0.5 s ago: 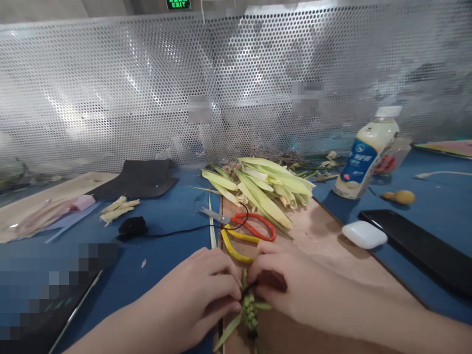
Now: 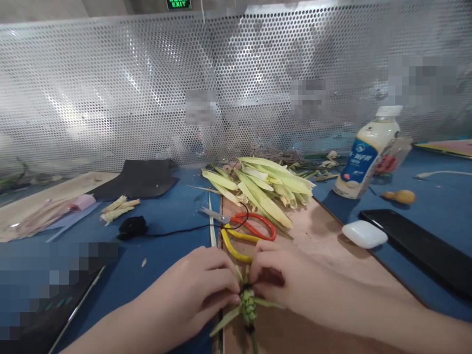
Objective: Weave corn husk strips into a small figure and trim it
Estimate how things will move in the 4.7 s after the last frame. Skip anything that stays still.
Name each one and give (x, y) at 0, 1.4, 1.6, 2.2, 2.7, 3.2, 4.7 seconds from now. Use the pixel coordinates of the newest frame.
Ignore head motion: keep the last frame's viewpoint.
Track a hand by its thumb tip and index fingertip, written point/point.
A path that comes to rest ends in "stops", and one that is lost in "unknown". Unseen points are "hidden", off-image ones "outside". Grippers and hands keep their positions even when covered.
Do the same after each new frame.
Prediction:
woven green corn husk figure tied with black string: (249, 305) (251, 305) (251, 305) (247, 303) (243, 298) (246, 304) (242, 293)
left hand: (236, 292)/(240, 304) (226, 290)/(234, 309) (224, 293)/(237, 308) (227, 294)/(246, 303) (222, 286)/(236, 298) (232, 285)/(240, 297) (230, 283)/(240, 270)
right hand: (259, 287)/(255, 291) (268, 284)/(259, 287) (263, 282)/(262, 291) (268, 284)/(266, 300) (271, 279)/(267, 287) (255, 284)/(252, 288) (259, 270)/(258, 277)

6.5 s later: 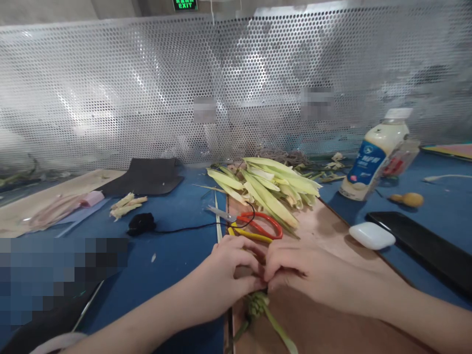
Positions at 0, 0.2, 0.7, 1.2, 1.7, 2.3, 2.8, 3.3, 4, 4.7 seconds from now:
woven green corn husk figure tied with black string: (256, 303) (259, 300) (266, 309) (260, 308) (260, 311) (265, 318) (271, 319) (279, 327) stops
left hand: (269, 287)/(268, 291) (266, 287)/(269, 294) (281, 304)/(267, 293) (273, 294)/(270, 293) (275, 299)/(266, 302) (281, 306)/(268, 309) (278, 293)/(262, 287) (272, 300)/(265, 289) (282, 304)/(273, 306) (282, 308)/(276, 308)
right hand: (270, 277)/(268, 287) (273, 277)/(274, 285) (264, 280)/(278, 282) (278, 295)/(268, 290) (267, 287)/(275, 289) (272, 281)/(284, 291) (274, 277)/(282, 290) (266, 282)/(287, 286) (259, 280)/(278, 298) (280, 291)/(281, 304)

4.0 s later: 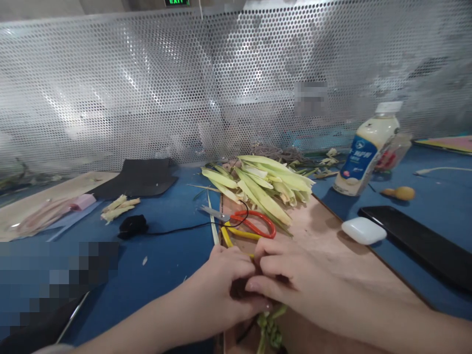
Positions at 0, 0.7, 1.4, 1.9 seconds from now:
left hand: (272, 304)/(263, 306) (271, 307)/(267, 308) (267, 300)/(258, 304) (266, 296)/(256, 301)
right hand: (248, 280)/(268, 297) (270, 290)/(271, 304) (254, 279)/(272, 288) (253, 244)/(260, 232)

